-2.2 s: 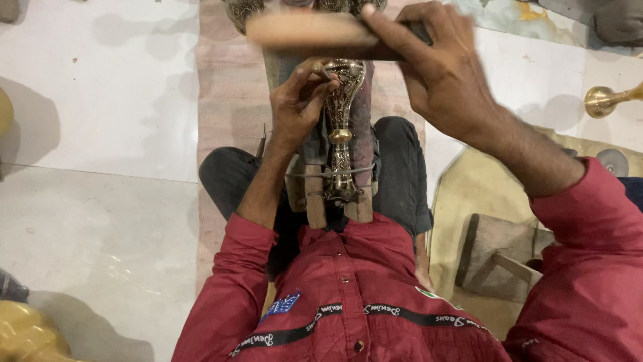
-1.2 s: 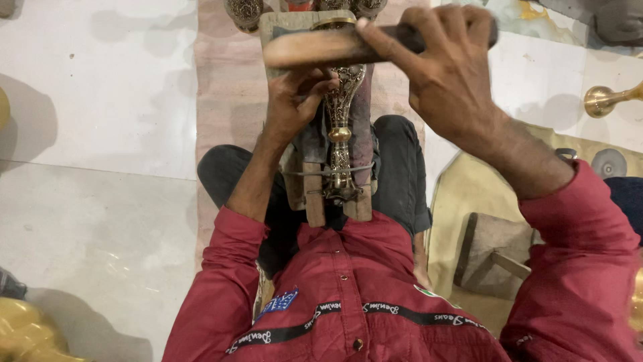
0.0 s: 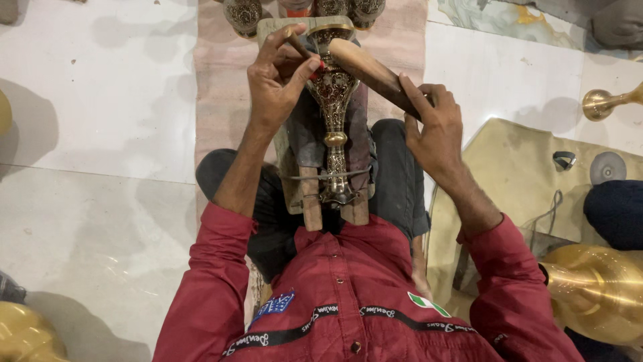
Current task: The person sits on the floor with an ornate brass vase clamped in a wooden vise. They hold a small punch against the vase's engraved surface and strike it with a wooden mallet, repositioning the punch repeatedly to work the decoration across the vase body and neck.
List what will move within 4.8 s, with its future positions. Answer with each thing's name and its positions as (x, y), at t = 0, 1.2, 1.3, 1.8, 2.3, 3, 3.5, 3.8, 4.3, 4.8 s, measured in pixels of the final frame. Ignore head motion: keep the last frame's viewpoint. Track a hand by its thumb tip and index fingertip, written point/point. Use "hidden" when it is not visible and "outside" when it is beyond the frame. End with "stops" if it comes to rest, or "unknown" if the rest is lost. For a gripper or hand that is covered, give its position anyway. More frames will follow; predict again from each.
wooden mallet stick: (380, 78) (406, 45) (406, 37) (357, 25) (370, 37) (354, 34) (357, 45) (359, 45) (419, 71) (384, 74)
small metal punch: (304, 51) (270, 20) (272, 16) (300, 6) (315, 8) (307, 10) (304, 16) (302, 18) (336, 82) (343, 85)
left hand: (315, 64)/(300, 28) (288, 37)/(268, 7) (288, 26)/outside (317, 19)/outside (332, 24)/outside (322, 24)/outside (314, 27)/(307, 9) (314, 28)/(306, 8) (337, 98)/(343, 62) (341, 100)/(348, 62)
right hand: (410, 116)/(402, 77) (409, 98)/(419, 55) (384, 94)/(391, 70) (341, 66)/(353, 68) (352, 69)/(350, 66) (340, 73)/(352, 82) (338, 77)/(351, 81) (340, 80)/(354, 81) (396, 114)/(405, 103) (397, 115)/(417, 108)

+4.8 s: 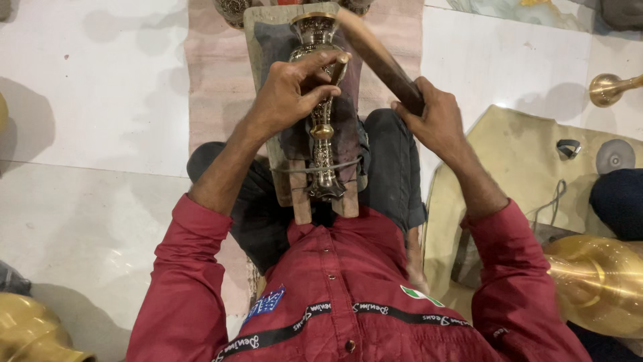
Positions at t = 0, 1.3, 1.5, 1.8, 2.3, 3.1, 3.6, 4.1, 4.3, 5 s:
wooden mallet stick: (382, 62) (385, 53) (420, 41) (387, 51) (398, 44) (385, 47) (422, 43) (459, 39) (400, 53) (377, 57)
left hand: (336, 90)/(342, 51) (340, 90)/(352, 56) (338, 90)/(359, 56) (341, 92)/(355, 57) (342, 92)/(360, 58) (339, 91)/(352, 57) (340, 89)/(354, 53) (340, 87)/(360, 53) (341, 89)/(356, 53) (328, 97)/(333, 64)
right hand: (395, 105)/(416, 98) (416, 77)/(418, 69) (406, 78)/(416, 71) (412, 77)/(415, 68) (411, 77)/(420, 70) (410, 74)/(415, 65) (407, 82)/(414, 70) (411, 81)/(419, 74) (413, 92)/(425, 82) (385, 98)/(400, 90)

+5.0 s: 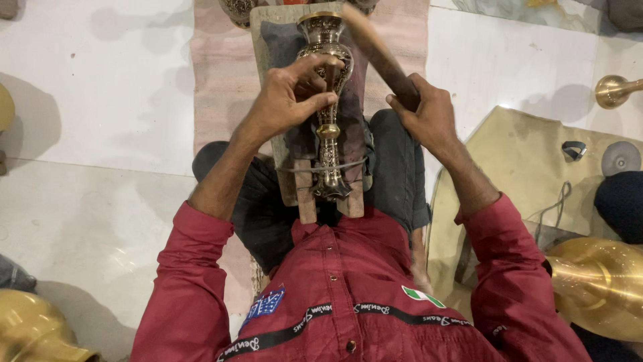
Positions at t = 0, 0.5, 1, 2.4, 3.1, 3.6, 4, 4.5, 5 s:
wooden mallet stick: (382, 57) (367, 31) (358, 32) (364, 35) (357, 34) (355, 32) (360, 31) (364, 35) (363, 37)
small metal punch: (331, 78) (289, 41) (302, 9) (306, 11) (304, 11) (302, 10) (309, 10) (319, 9) (312, 9)
left hand: (333, 98)/(338, 64) (304, 56)/(288, 25) (305, 6)/outside (310, 16)/(305, 2) (307, 16)/(304, 4) (305, 14)/(301, 1) (313, 11)/(308, 0) (326, 12)/outside (315, 8)/outside
right hand: (389, 99)/(404, 91) (344, 66)/(362, 59) (333, 65)/(347, 64) (354, 57)/(360, 77) (335, 66)/(349, 70) (330, 66)/(346, 69) (336, 65)/(344, 66) (347, 67)/(349, 68) (348, 66)/(354, 71)

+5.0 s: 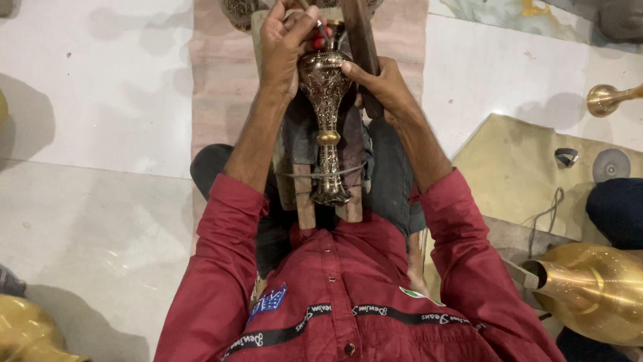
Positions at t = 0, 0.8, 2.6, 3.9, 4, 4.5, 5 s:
wooden mallet stick: (362, 42) (368, 44) (365, 45) (357, 39) (361, 39) (363, 46) (367, 57)
small metal punch: (311, 14) (313, 15) hidden (312, 27) (316, 25) (318, 29) (296, 34)
left hand: (315, 13)/(310, 2) (319, 18)/outside outside/(320, 3) (298, 1)/(301, 5) (305, 3)/(310, 7) (307, 11)/(310, 12) (300, 32)/(294, 23)
right hand: (346, 70)/(352, 76) (336, 74)/(347, 59) (339, 60)/(345, 64) (327, 66)/(346, 55) (332, 67)/(342, 51) (336, 71)/(343, 56) (352, 86)/(359, 87)

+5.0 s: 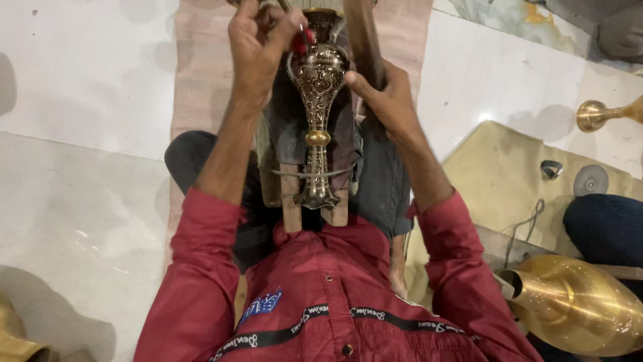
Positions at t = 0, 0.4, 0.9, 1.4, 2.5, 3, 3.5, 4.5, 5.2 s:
wooden mallet stick: (366, 48) (369, 81) (382, 84) (442, 72) (402, 82) (392, 83) (378, 79) (388, 81) (393, 84)
small metal punch: (292, 16) (338, 89) (343, 92) (344, 92) (343, 92) (339, 86) (342, 88) (347, 89) (347, 87)
left hand: (296, 15)/(291, 4) (333, 109)/(343, 72) (333, 112)/(351, 74) (336, 113)/(351, 71) (335, 113)/(354, 76) (331, 104)/(347, 72) (334, 109)/(347, 71) (340, 105)/(352, 70) (338, 104)/(352, 70)
right hand: (347, 78)/(354, 79) (377, 129)/(391, 82) (406, 127)/(407, 82) (422, 114)/(441, 68) (427, 119)/(428, 78) (419, 121)/(421, 79) (392, 122)/(397, 75) (409, 118)/(407, 79) (414, 122)/(416, 82)

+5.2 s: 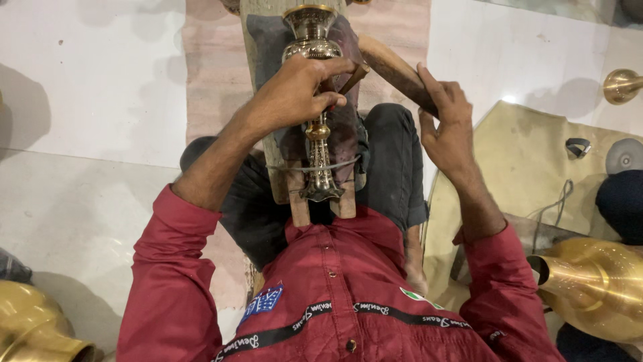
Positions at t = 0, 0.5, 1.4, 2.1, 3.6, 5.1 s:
wooden mallet stick: (400, 74) (384, 75) (450, 14) outside outside outside
small metal punch: (352, 81) (319, 20) (331, 27) (333, 26) stops
left hand: (344, 99)/(355, 64) (314, 8)/(311, 3) (336, 10)/(329, 6) (339, 9)/(334, 1) (343, 4)/outside (340, 5)/outside
right hand: (424, 111)/(422, 70) (402, 115)/(404, 72) (450, 48)/(461, 1) (469, 30)/outside (467, 17)/outside (473, 12)/outside

